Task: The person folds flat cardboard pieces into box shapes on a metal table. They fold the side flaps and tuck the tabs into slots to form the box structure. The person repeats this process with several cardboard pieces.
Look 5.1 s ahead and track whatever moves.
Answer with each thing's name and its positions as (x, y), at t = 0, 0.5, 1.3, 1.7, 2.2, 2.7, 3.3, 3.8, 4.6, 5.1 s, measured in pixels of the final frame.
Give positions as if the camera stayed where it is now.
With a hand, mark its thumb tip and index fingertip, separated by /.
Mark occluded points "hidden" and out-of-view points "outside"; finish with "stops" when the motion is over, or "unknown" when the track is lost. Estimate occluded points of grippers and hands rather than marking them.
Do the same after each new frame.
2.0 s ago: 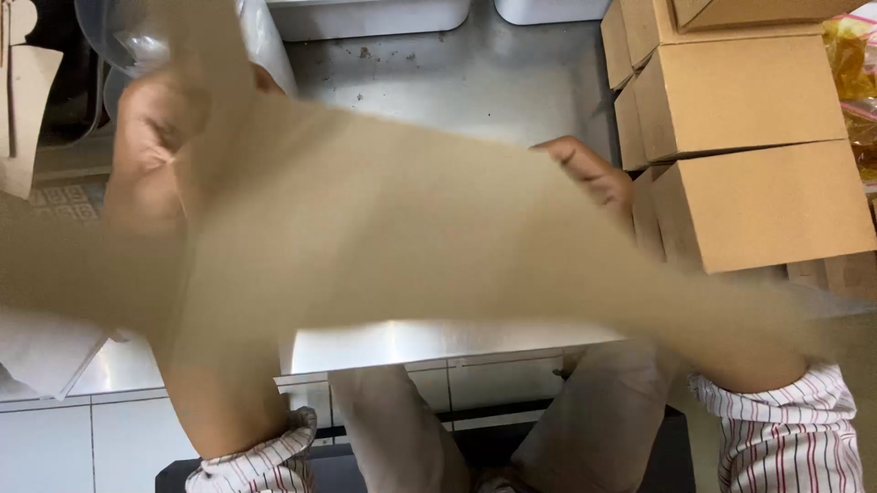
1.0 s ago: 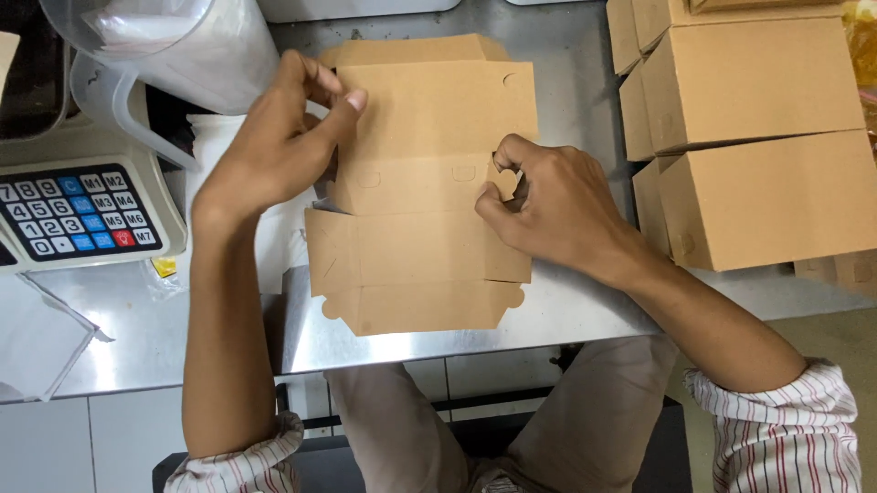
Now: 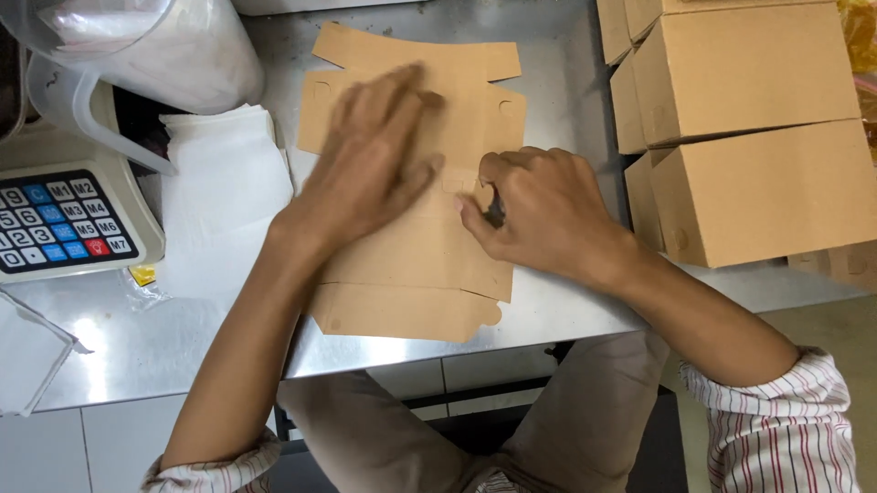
left hand: (435, 160)/(439, 105) (447, 213)/(464, 116) (438, 186)/(451, 102) (439, 188)/(452, 100) (439, 191)/(439, 95) (441, 192)/(433, 95) (438, 188)/(431, 94) (316, 142)/(324, 143) (311, 201)/(325, 172) (312, 191)/(327, 164)
right hand: (463, 200)/(503, 200) (489, 186)/(484, 196) (469, 179)/(441, 133) (457, 212)/(437, 136) (470, 186)/(443, 127) (478, 162)/(447, 125) (469, 187)/(443, 122) (483, 173)/(449, 107) (497, 184)/(434, 143) (497, 178)/(444, 143)

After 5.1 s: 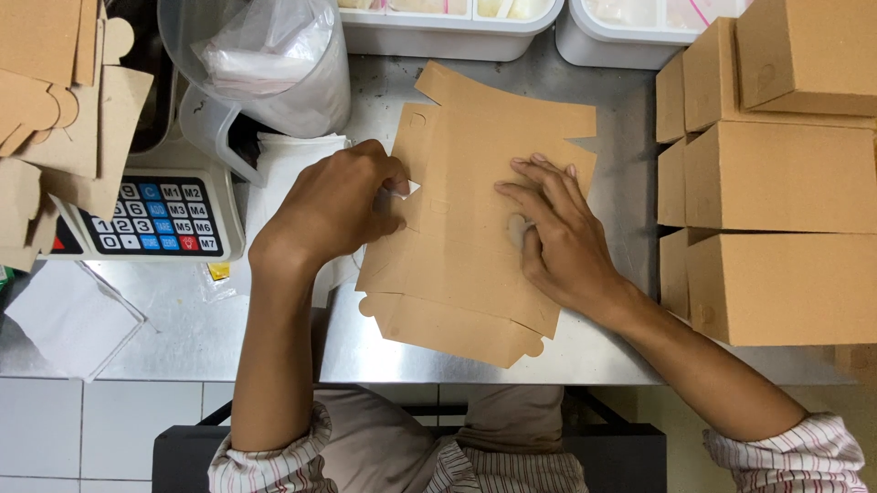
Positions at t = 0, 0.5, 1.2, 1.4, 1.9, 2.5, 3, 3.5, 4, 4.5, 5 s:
left hand: (379, 218)/(395, 195) (386, 218)/(397, 194) (422, 228)/(435, 189) (425, 214)/(434, 206) (431, 191)/(433, 179) (426, 215)/(434, 182) (421, 236)/(432, 189) (424, 198)/(430, 170) (424, 227)/(434, 185) (428, 216)/(432, 182) (423, 197)/(430, 169)
right hand: (542, 228)/(500, 190) (535, 221)/(504, 189) (542, 225)/(487, 181) (540, 233)/(471, 197) (531, 237)/(463, 217) stops

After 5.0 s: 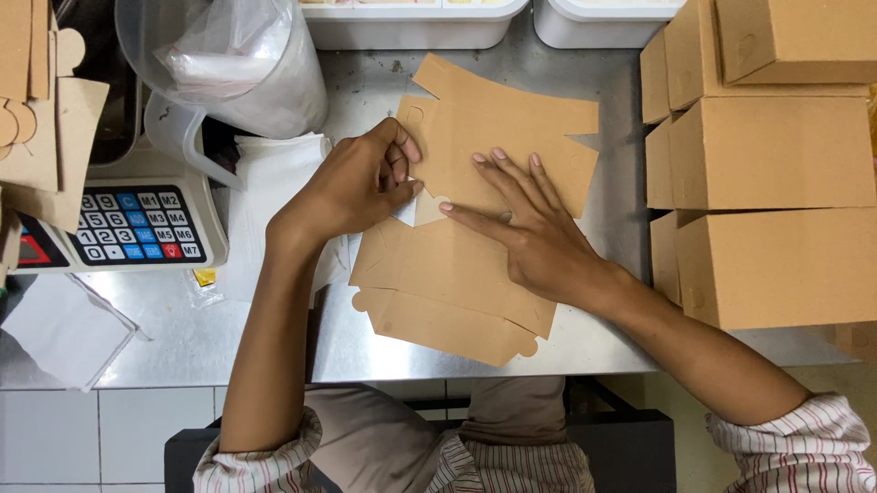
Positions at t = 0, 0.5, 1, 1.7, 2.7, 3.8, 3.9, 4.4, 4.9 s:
flat brown cardboard box blank: (467, 214) (467, 213) (467, 214) (467, 213) (466, 213) (466, 216) (465, 218) (439, 287) (447, 210)
left hand: (405, 191)/(411, 163) (406, 214)/(415, 172) (409, 209)/(414, 178) (408, 207)/(414, 174) (409, 232)/(418, 185) (402, 236)/(424, 204) (400, 234)/(420, 209) (365, 202)/(337, 185) (343, 180)/(353, 129)
right hand: (519, 227)/(451, 214) (516, 227)/(449, 214) (517, 226)/(449, 214) (517, 227)/(450, 214) (518, 226)/(450, 214) (526, 225)/(494, 217) (542, 235)/(513, 224) (579, 275)/(592, 269) (557, 192)/(562, 202)

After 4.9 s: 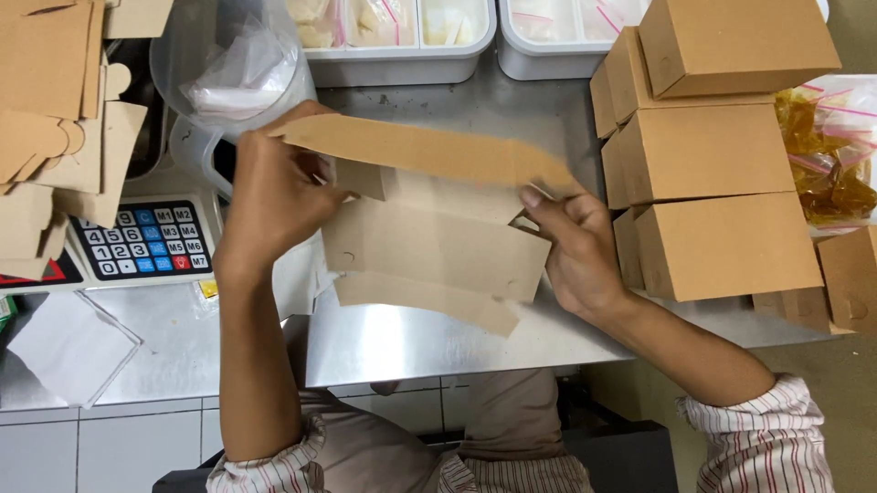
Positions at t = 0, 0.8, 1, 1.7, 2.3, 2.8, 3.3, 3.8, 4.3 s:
flat brown cardboard box blank: (432, 212) (431, 212) (430, 211) (433, 206) (436, 245) (431, 289) (427, 287) (415, 278) (408, 283)
left hand: (341, 188)/(349, 143) (371, 201)/(342, 121) (384, 194)/(354, 109) (446, 240)/(416, 176) (482, 311)/(465, 262) (482, 371)/(472, 319) (459, 357)/(450, 315) (449, 208)/(434, 227) (439, 232)/(424, 236)
right hand: (526, 194)/(532, 202) (475, 203)/(492, 185) (471, 224)/(469, 199) (470, 238)/(457, 207) (530, 226)/(508, 155) (504, 231)/(504, 169) (504, 225)/(504, 157) (480, 230)/(475, 161) (488, 205)/(468, 170)

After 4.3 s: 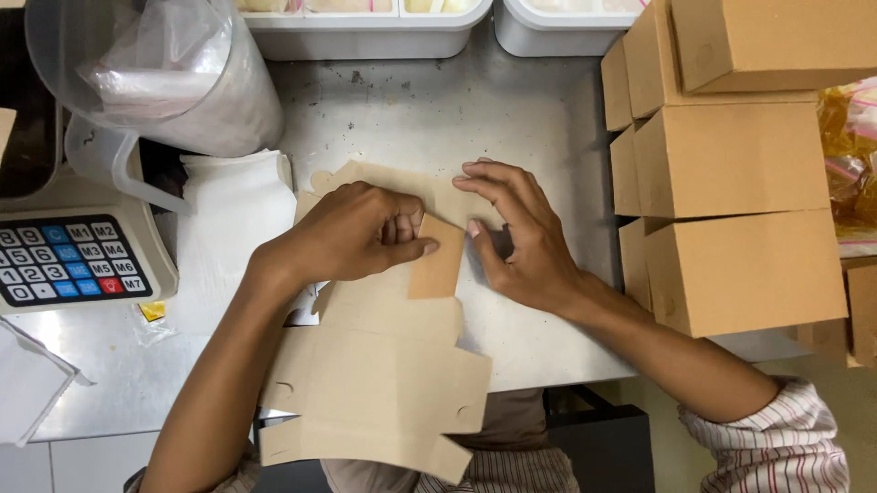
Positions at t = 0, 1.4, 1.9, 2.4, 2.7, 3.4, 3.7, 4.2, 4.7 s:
left hand: (420, 250)/(402, 253) (405, 258)/(416, 228) stops
right hand: (478, 220)/(454, 180) (433, 304)/(430, 190) (437, 276)/(429, 189) (461, 228)/(440, 184) (457, 232)/(437, 187) (444, 286)/(426, 198) (446, 297)/(423, 198) (447, 283)/(428, 194) (456, 248)/(434, 189)

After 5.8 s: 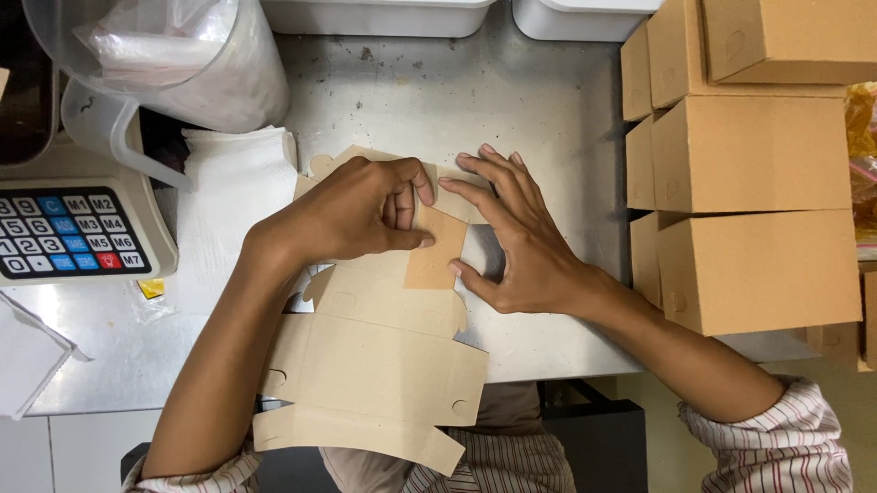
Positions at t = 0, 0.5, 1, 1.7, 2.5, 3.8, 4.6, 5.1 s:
flat brown cardboard box blank: (385, 304) (385, 304) (385, 304) (386, 303) (386, 304) (387, 311) (394, 321) (391, 319)
left hand: (416, 242)/(425, 210) (416, 244)/(427, 210) (417, 243)/(426, 210) (417, 243)/(426, 210) (417, 242)/(425, 210) (367, 208)/(363, 171) (384, 238)/(410, 221) (372, 203)/(376, 192)
right hand: (458, 266)/(438, 182) (451, 286)/(435, 184) (460, 254)/(440, 177) (472, 217)/(453, 169) (459, 262)/(439, 185) (450, 278)/(421, 207) (452, 264)/(428, 255) (436, 287)/(399, 263)

